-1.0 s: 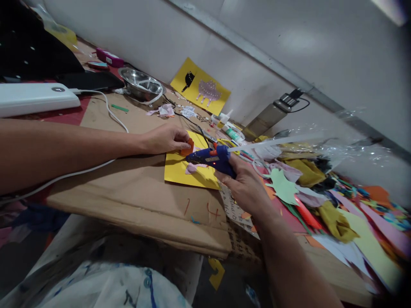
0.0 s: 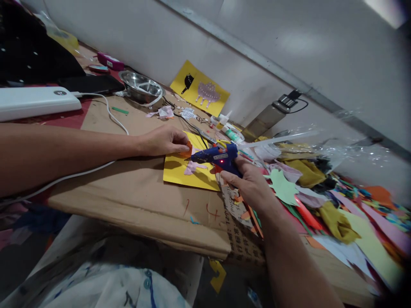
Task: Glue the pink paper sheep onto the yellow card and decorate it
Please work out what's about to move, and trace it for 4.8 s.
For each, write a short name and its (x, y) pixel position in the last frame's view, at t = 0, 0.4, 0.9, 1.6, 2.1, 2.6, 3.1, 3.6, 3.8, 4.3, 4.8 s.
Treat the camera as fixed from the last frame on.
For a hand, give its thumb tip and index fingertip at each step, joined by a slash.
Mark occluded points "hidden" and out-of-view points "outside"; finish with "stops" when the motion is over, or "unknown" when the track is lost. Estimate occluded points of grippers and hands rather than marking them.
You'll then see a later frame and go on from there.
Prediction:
blue hot glue gun: (220, 157) (218, 155) (211, 156) (212, 158) (215, 161) (227, 156) (240, 148) (241, 145) (241, 146) (245, 145) (245, 145)
left hand: (190, 151)/(189, 154) (189, 148)/(185, 154) (189, 146)/(186, 152) (189, 147)/(188, 151) (189, 147)/(187, 151) (189, 154)/(188, 157) (185, 162)/(187, 164) (186, 167)/(187, 171) (185, 168)/(189, 170) (185, 168)/(185, 172) (184, 170)/(184, 174)
right hand: (219, 171)/(215, 160) (216, 170)/(213, 158) (211, 169)/(208, 156) (212, 171)/(207, 155) (216, 174)/(212, 164) (225, 170)/(223, 164) (236, 162)/(240, 161) (237, 159)/(241, 157) (238, 159)/(241, 157) (239, 159)/(243, 154) (240, 158)/(244, 155)

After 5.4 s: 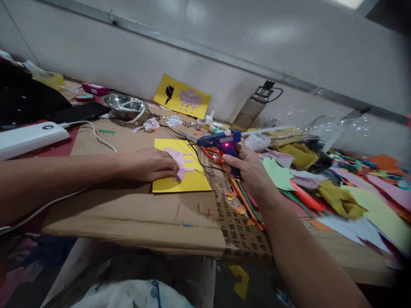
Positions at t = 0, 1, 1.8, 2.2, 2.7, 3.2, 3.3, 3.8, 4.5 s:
blue hot glue gun: (225, 141) (225, 142) (203, 163) (199, 165) (200, 165) (202, 166) (203, 165) (203, 164) (199, 166)
left hand: (173, 174)/(175, 178) (175, 172)/(175, 173) (173, 168)/(173, 169) stops
right hand: (221, 155)/(227, 150) (221, 156)/(226, 149) (205, 176)/(202, 170) (203, 177)/(197, 164) (205, 177)/(198, 167) (206, 178)/(198, 166) (206, 177)/(199, 165) (207, 177)/(202, 166) (203, 179)/(198, 170)

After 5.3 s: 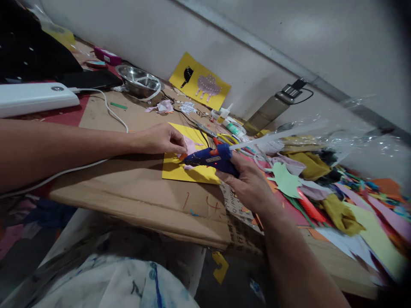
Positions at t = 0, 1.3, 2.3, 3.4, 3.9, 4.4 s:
blue hot glue gun: (214, 158) (218, 155) (212, 157) (225, 155) (222, 155) (219, 157)
left hand: (186, 153)/(183, 157) (185, 153)/(183, 158) (185, 153)/(183, 156) (183, 162)/(183, 166) (183, 157)/(184, 160) (184, 156)/(184, 159)
right hand: (216, 171)/(210, 160) (219, 169)/(212, 154) (216, 170)/(211, 161) (224, 170)/(227, 169) (223, 170)/(218, 161) (221, 169)/(216, 159)

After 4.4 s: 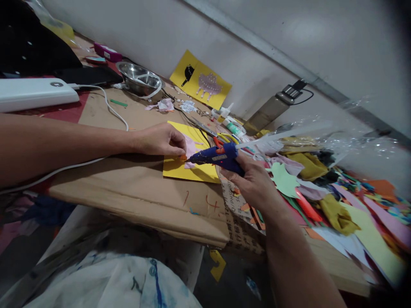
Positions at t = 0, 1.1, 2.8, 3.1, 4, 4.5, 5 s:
blue hot glue gun: (219, 156) (225, 155) (251, 141) (242, 151) (221, 162) stops
left hand: (184, 155)/(184, 158) (181, 160)/(183, 164) (182, 167)/(183, 165) (185, 164)/(183, 168) stops
right hand: (221, 169)/(216, 158) (223, 169)/(222, 164) (243, 157)/(243, 154) (235, 165)/(236, 159) (223, 175)/(220, 167) stops

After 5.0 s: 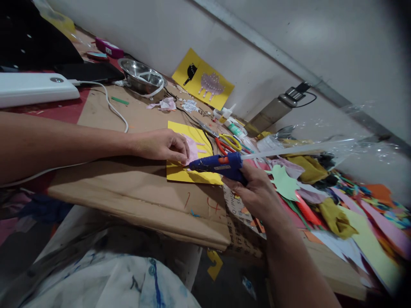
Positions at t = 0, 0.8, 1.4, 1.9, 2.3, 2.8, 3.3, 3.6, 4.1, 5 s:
blue hot glue gun: (222, 164) (225, 165) (222, 165) (225, 166) (233, 163) (252, 148) (252, 143) (252, 140) (244, 127) (230, 129)
left hand: (187, 161)/(185, 168) (188, 161)/(187, 169) (189, 163)/(185, 170) (188, 163)/(187, 171) (183, 166)/(186, 172) (178, 168)/(185, 177) (177, 171)/(187, 174) (181, 165)/(194, 153) (180, 166)/(194, 150) (179, 135)/(180, 131)
right hand: (223, 178)/(219, 170) (225, 178)/(222, 169) (223, 179)/(219, 170) (225, 180)/(221, 170) (230, 177)/(227, 170) (244, 165)/(248, 158) (247, 156)/(250, 152) (249, 151)/(252, 153) (242, 126)/(238, 128) (206, 138)/(204, 131)

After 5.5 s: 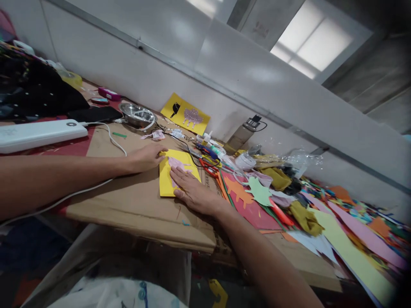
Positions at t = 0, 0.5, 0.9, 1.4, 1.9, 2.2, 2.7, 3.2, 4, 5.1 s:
yellow card: (178, 175) (176, 174) (164, 185) (162, 185) (160, 185) (162, 184) (162, 185) (163, 189) (185, 149) (182, 157)
pink paper sheep: (176, 170) (176, 173) (163, 179) (159, 179) (161, 178) (159, 179) (160, 179) (162, 182) (185, 146) (186, 155)
left hand: (164, 157)/(166, 153) (162, 155)/(164, 150) (165, 153)/(166, 152) (165, 151)/(166, 150) (166, 168)/(168, 160) (165, 166)/(168, 161) (165, 163)/(168, 160) (162, 175)/(165, 163) (165, 140)/(171, 139) (169, 147)/(177, 145)
right hand: (170, 191)/(167, 173) (180, 182)/(180, 171) (176, 180)/(174, 174) (157, 188)/(153, 167) (173, 185)/(170, 168) (163, 193)/(158, 182) (171, 181)/(164, 174) (183, 176)/(188, 164) (210, 154)/(212, 150) (207, 164)/(204, 153)

